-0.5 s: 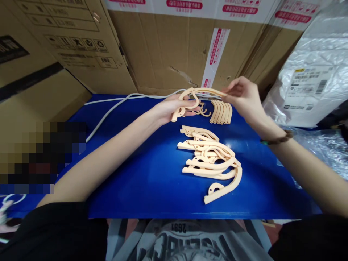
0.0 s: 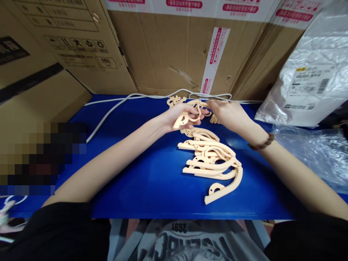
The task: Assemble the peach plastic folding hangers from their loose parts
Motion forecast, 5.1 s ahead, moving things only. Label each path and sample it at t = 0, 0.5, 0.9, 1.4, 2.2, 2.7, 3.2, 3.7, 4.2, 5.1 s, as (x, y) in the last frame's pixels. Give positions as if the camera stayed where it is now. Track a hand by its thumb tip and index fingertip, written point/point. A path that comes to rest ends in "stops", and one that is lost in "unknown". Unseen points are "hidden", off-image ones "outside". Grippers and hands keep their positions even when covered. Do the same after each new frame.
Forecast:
peach folding hanger: (191, 112) (196, 104) (189, 108) (197, 108) (233, 88) (235, 79) (219, 88) (213, 95) (245, 82) (233, 112)
curved peach hanger arm: hidden (230, 105) (236, 111) (231, 112) (231, 112) (231, 112) hidden hidden hidden hidden
peach hanger hook: hidden hidden hidden hidden (199, 83) (194, 111) hidden hidden hidden hidden
short peach hanger extension: hidden hidden hidden hidden hidden hidden hidden (198, 107) (181, 104) hidden
left hand: (198, 115)/(205, 111) (196, 115)/(198, 108) (198, 95)/(192, 108) (195, 93)/(192, 102) (198, 87)/(199, 93) (207, 85)/(200, 103) (204, 92)/(211, 95) (207, 92)/(206, 102) (183, 94)/(183, 102) (183, 112)/(184, 104)
right hand: (215, 108)/(209, 106) (221, 100)/(220, 107) (235, 103)/(237, 105) (219, 93)/(220, 104) (228, 83)/(223, 93) (233, 74)/(243, 72) (219, 89)/(221, 87) (213, 95)/(215, 97) (242, 81)/(235, 90) (240, 118)/(233, 114)

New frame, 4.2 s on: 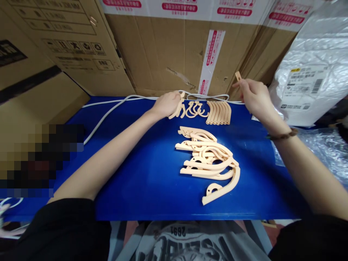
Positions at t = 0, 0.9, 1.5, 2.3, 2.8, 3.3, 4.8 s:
peach folding hanger: (241, 82) (231, 112) hidden hidden hidden hidden hidden
peach folding hanger: (203, 148) (203, 148) (203, 148) (223, 131) (247, 105) (212, 87) (189, 93)
short peach hanger extension: hidden hidden hidden (196, 112) (177, 95) (175, 113) hidden
left hand: (180, 95)/(181, 102) (181, 113)/(182, 105) (181, 116)/(181, 102) (198, 92)/(201, 100) (179, 82)/(180, 91) (192, 79)/(197, 99) (189, 102)/(196, 100)
right hand: (238, 81)/(232, 90) (238, 118)/(231, 115) (212, 127)/(212, 124) (208, 95)/(210, 96) (223, 74)/(216, 82) (243, 62)/(243, 58) (212, 98)/(213, 101)

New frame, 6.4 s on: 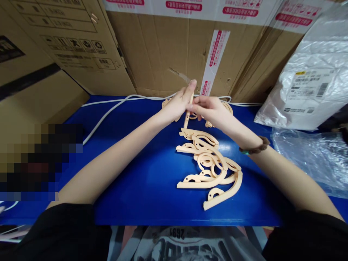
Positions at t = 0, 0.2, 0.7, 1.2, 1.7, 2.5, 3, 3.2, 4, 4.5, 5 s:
peach folding hanger: (189, 109) (201, 90) (210, 83) (226, 79) (218, 81) (206, 108) (223, 92) (225, 110) hidden hidden hidden
peach folding hanger: (214, 170) (214, 170) (214, 170) (214, 170) (214, 170) (214, 170) (214, 170) (214, 170) (214, 170) (215, 164) (214, 148)
short peach hanger extension: hidden hidden hidden hidden hidden (194, 115) (174, 105) (173, 109) hidden hidden hidden
right hand: (184, 107)/(190, 110) (203, 93)/(206, 102) (216, 84)/(213, 93) (224, 76)/(218, 86) (218, 82)/(222, 77) (207, 108)/(206, 111) (222, 92)/(220, 94) (219, 108)/(217, 108) (220, 119)/(213, 114) (217, 120)/(209, 115) (205, 118)/(205, 113)

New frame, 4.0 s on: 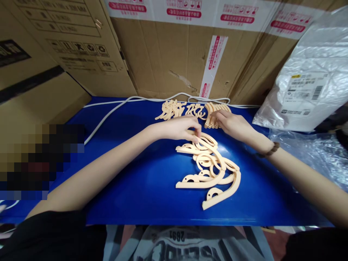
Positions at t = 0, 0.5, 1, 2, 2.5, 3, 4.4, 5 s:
peach folding hanger: (213, 170) (213, 164) (212, 148) (242, 114) (198, 89) (193, 97) hidden (209, 95)
left hand: (201, 141)/(198, 139) (200, 138)/(198, 138) (204, 111)/(205, 109) (177, 97)/(173, 98) (199, 95)/(201, 104) (195, 110)/(203, 102) unknown
right hand: (218, 120)/(212, 116) (216, 121)/(208, 117) (204, 119)/(204, 114) (210, 83)/(207, 91) (228, 81)/(233, 81) (204, 100)/(206, 98) (214, 104)/(216, 108) (204, 92)/(204, 95)

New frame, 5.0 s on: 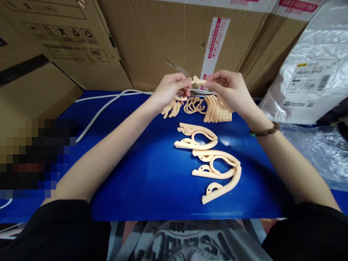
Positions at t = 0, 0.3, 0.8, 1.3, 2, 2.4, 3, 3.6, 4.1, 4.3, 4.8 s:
peach folding hanger: (209, 86) (222, 98) (232, 106) (237, 105) (199, 90) (206, 96) (227, 105) (226, 108) hidden hidden hidden
peach folding hanger: (198, 138) (198, 138) (198, 138) (198, 138) (198, 138) (198, 138) (198, 138) (198, 138) (198, 138) (198, 134) (215, 123)
peach hanger hook: hidden (185, 93) (195, 88) (193, 104) hidden hidden hidden hidden hidden hidden hidden
short peach hanger extension: hidden hidden hidden hidden (182, 105) (192, 86) (170, 98) (155, 105) hidden hidden hidden
left hand: (190, 80)/(189, 88) (191, 80)/(189, 89) (196, 86)/(196, 95) (197, 100)/(189, 102) (191, 86)/(195, 94) (194, 83)/(192, 94) unknown
right hand: (204, 83)/(204, 86) (206, 83)/(206, 86) (218, 82)/(213, 94) (225, 72)/(216, 76) (208, 88)/(211, 91) (205, 90)/(203, 101) (227, 101)/(225, 99) (226, 110)/(219, 109) (202, 123)/(203, 122) (194, 124)/(199, 126) (202, 87)/(203, 84)

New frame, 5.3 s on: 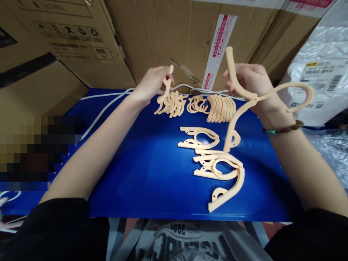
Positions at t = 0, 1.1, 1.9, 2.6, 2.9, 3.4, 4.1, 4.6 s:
peach folding hanger: (254, 100) (196, 83) (183, 102) (182, 99) (185, 101) (199, 98) (212, 89) (242, 96)
curved peach hanger arm: hidden hidden (237, 97) (232, 108) (232, 109) stops
peach hanger hook: hidden hidden hidden hidden hidden hidden (198, 99) (190, 101)
left hand: (174, 72)/(173, 85) (196, 98)/(203, 92) (199, 97)/(191, 103) (197, 83)/(182, 95) (193, 86)/(184, 97) (188, 85)/(192, 90) (197, 83)/(194, 98) (189, 96)/(188, 106)
right hand: (231, 70)/(223, 78) (218, 83)/(218, 82) (232, 93)/(234, 95) (231, 98)/(230, 99) (229, 100)/(227, 99) (210, 84)/(207, 101) (212, 87)/(212, 89) (234, 70)/(223, 73)

